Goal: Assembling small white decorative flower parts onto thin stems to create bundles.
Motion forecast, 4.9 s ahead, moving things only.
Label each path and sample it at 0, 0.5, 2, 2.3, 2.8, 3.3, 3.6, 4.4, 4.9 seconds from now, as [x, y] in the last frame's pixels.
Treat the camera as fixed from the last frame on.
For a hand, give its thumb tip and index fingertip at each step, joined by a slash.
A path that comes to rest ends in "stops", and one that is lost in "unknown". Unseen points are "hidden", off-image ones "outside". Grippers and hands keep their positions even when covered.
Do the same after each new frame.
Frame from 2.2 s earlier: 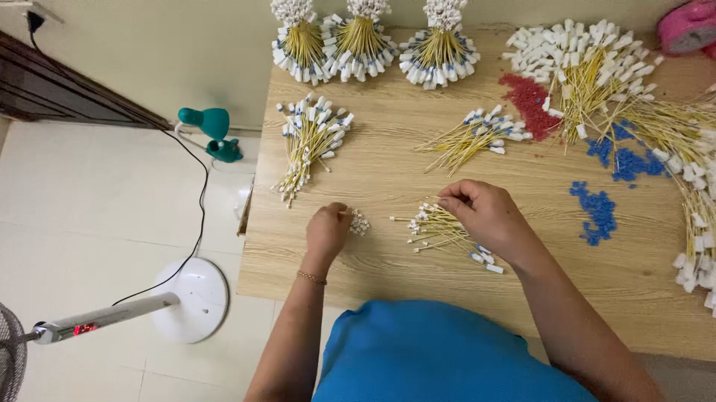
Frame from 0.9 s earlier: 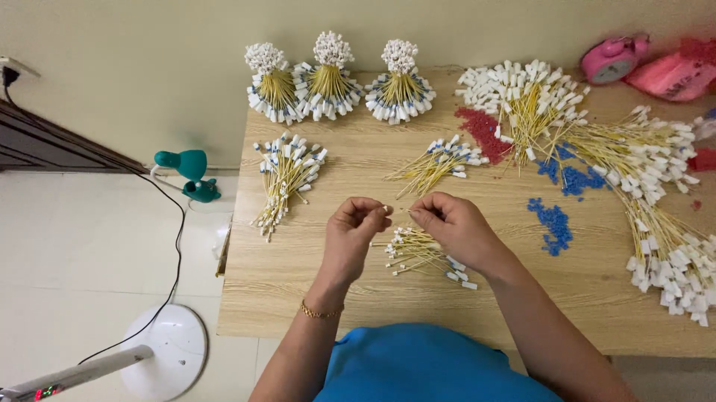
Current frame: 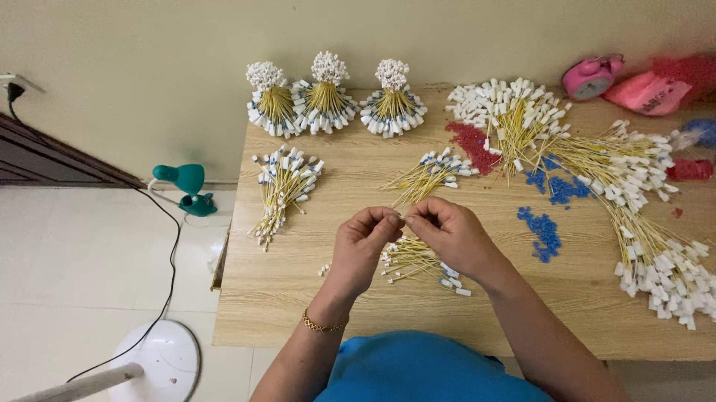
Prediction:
yellow stem with white and blue tip: [405, 219] [406, 216] [405, 231] [419, 247] hidden hidden hidden hidden hidden
yellow stem with white and blue tip: hidden hidden hidden hidden hidden [419, 174] [426, 198] [410, 214] [409, 215]
left hand: [393, 219]/[399, 219] [385, 215]/[392, 208] [396, 227]/[402, 226] [397, 249]/[398, 248] [388, 255]/[387, 249] [388, 217]/[382, 204] [432, 203]/[431, 196] [392, 218]/[397, 207] [390, 217]/[398, 212]
right hand: [410, 220]/[410, 223] [412, 217]/[413, 222] [408, 228]/[413, 231] [424, 234]/[434, 241] [427, 177]/[418, 167] [437, 171]/[435, 161] [445, 197]/[447, 189] [418, 222]/[421, 219] [418, 221]/[421, 223]

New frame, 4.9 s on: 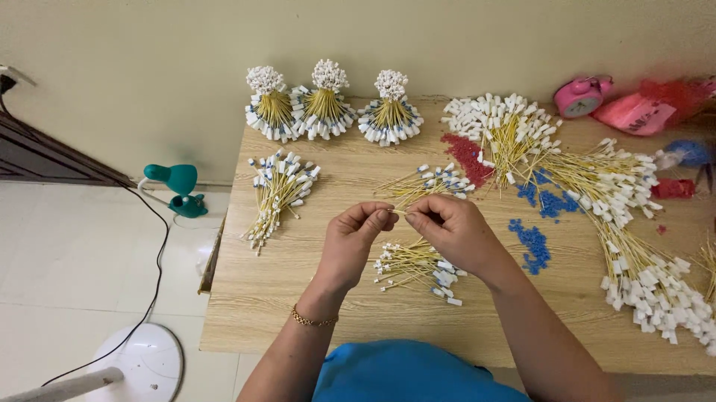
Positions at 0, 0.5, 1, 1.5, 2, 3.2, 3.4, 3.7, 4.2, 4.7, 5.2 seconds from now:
yellow stem with white and blue tip: [402, 212] [397, 209] [408, 231] [406, 230] [407, 224] [410, 226] [409, 226] [408, 228] [409, 229] [416, 254] hidden
left hand: [383, 214]/[391, 210] [385, 208]/[388, 210] [351, 243]/[349, 237] [352, 241]/[351, 239] [386, 227]/[387, 219] [391, 230]/[395, 220] [391, 230]/[395, 221] [392, 232]/[395, 223] [397, 233]/[399, 226] [394, 252]/[394, 253] [382, 251]/[383, 243]
right hand: [411, 217]/[413, 219] [406, 212]/[408, 212] [411, 231]/[415, 235] [412, 232]/[414, 236] [415, 226]/[416, 230] [416, 228]/[418, 231] [415, 227]/[419, 228] [411, 230]/[418, 229] [415, 228]/[418, 230] [414, 226]/[418, 226] [418, 185]/[414, 183]

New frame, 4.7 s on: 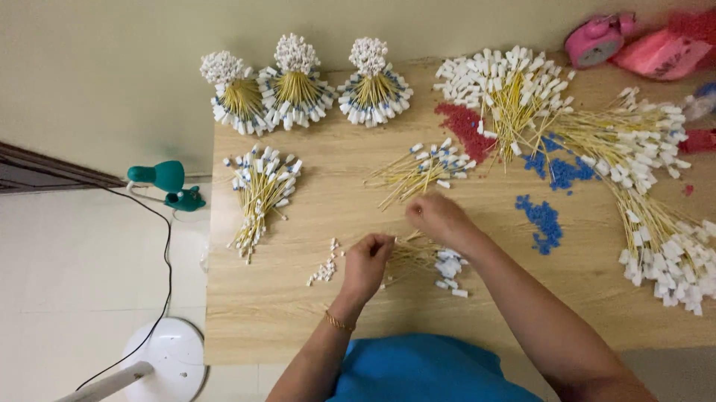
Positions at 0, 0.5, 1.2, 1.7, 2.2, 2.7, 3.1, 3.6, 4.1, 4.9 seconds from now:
yellow stem with white and blue tip: hidden hidden hidden [398, 246] [397, 247] [378, 234] [367, 241] [364, 251] [362, 252] [348, 259]
left hand: [390, 243]/[390, 244] [375, 247]/[375, 238] [355, 246]/[353, 234] [390, 256]/[390, 248] [382, 253]/[384, 251] [358, 239]/[365, 233] [354, 243]/[362, 242] [352, 252]/[355, 248] [348, 256]/[354, 254] [335, 260]/[339, 260]
right hand: [409, 213]/[414, 211] [414, 160]/[410, 158] [410, 156]/[415, 149] [409, 251]/[409, 236] [402, 257]/[405, 240] [387, 248]/[392, 243] [377, 256]/[381, 249] [372, 257]/[375, 257] [370, 257]/[371, 257] [356, 262]/[360, 261]

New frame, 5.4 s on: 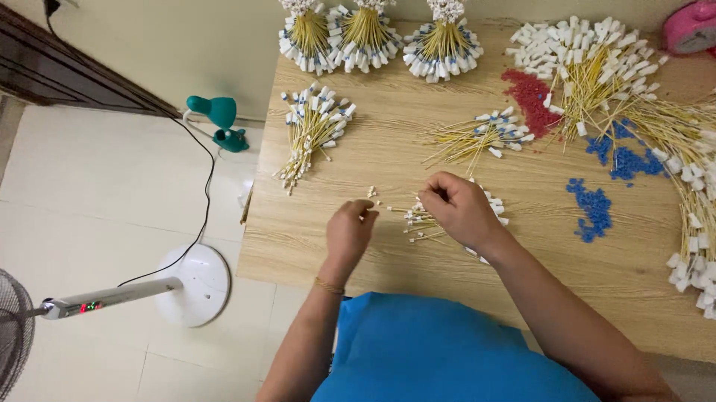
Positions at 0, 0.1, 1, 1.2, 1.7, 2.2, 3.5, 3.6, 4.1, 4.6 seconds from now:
yellow stem with white and blue tip: [417, 194] [424, 195] [432, 192] [436, 190] [438, 191] [441, 191] [437, 225] hidden hidden hidden
yellow stem with white and blue tip: hidden hidden hidden hidden hidden hidden hidden hidden [461, 144] [452, 169]
left hand: [375, 212]/[371, 207] [378, 209]/[372, 202] [412, 193]/[414, 185] [415, 194]/[420, 183] [419, 193]/[422, 183] [419, 193]/[425, 184] [411, 229]/[412, 223] [410, 224]/[408, 217] [411, 191]/[408, 182] [439, 179]/[441, 179]
right hand: [422, 196]/[425, 201] [427, 197]/[430, 202] [440, 193]/[441, 199] [444, 191]/[447, 196] [447, 192]/[450, 197] [449, 193]/[455, 196] [474, 158]/[474, 159] [486, 139]/[479, 134] [488, 136]/[481, 130] [474, 171]/[466, 157]

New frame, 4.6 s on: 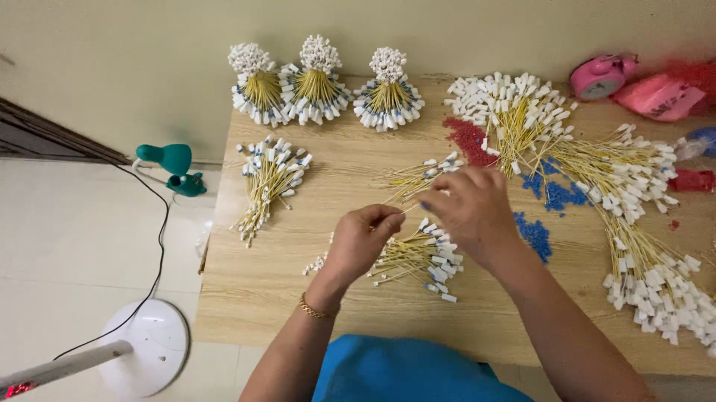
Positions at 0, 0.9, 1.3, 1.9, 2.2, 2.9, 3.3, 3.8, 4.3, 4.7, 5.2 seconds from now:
yellow stem with white and blue tip: [409, 209] [384, 223] [382, 224] [386, 231] [394, 253] [403, 243] stops
small white bead: hidden hidden hidden hidden hidden hidden [376, 231] [393, 236] [397, 240] hidden hidden
left hand: [398, 219]/[401, 217] [374, 231]/[379, 226] [372, 227]/[380, 228] [377, 232]/[383, 233] [385, 253]/[390, 258] [343, 239]/[342, 240] [371, 235]/[372, 230] [383, 239]/[389, 231] [388, 242]/[393, 234] stops
right hand: [430, 210]/[421, 197] [391, 227]/[393, 226] [390, 228]/[391, 228] [394, 233]/[400, 232] [400, 254]/[407, 256] [405, 248]/[409, 253] [405, 240]/[410, 244] [410, 239]/[415, 241] [408, 243]/[415, 241] [406, 241]/[411, 240] [405, 242]/[406, 245]

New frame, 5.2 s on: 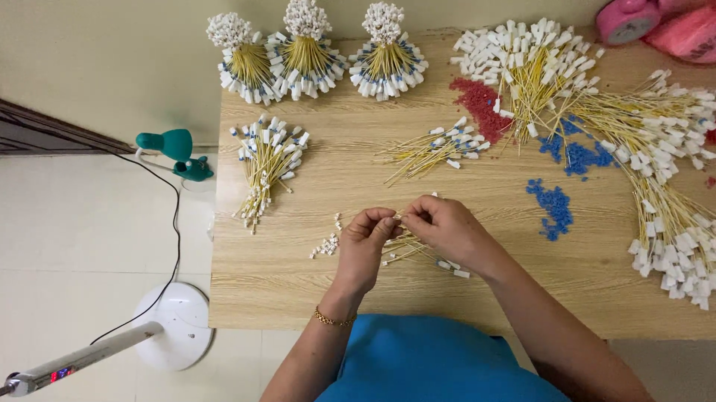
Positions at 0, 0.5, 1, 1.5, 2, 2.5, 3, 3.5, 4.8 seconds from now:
yellow stem with white and blue tip: hidden hidden hidden [406, 149] [420, 181] [391, 200] stops
left hand: [390, 220]/[392, 215] [390, 217]/[393, 214] [383, 229]/[383, 219] [378, 187]/[370, 165] [383, 196]/[384, 196] [385, 205]/[389, 205] [391, 205]/[393, 202] [386, 202]/[392, 201] [377, 203]/[383, 195]
right hand: [406, 219]/[408, 222] [398, 214]/[403, 220] [434, 132]/[434, 129] [426, 137]/[427, 134] [459, 186]/[462, 167] [396, 205]/[397, 195] [402, 207]/[402, 200] [400, 207]/[403, 203] [407, 208]/[405, 208]

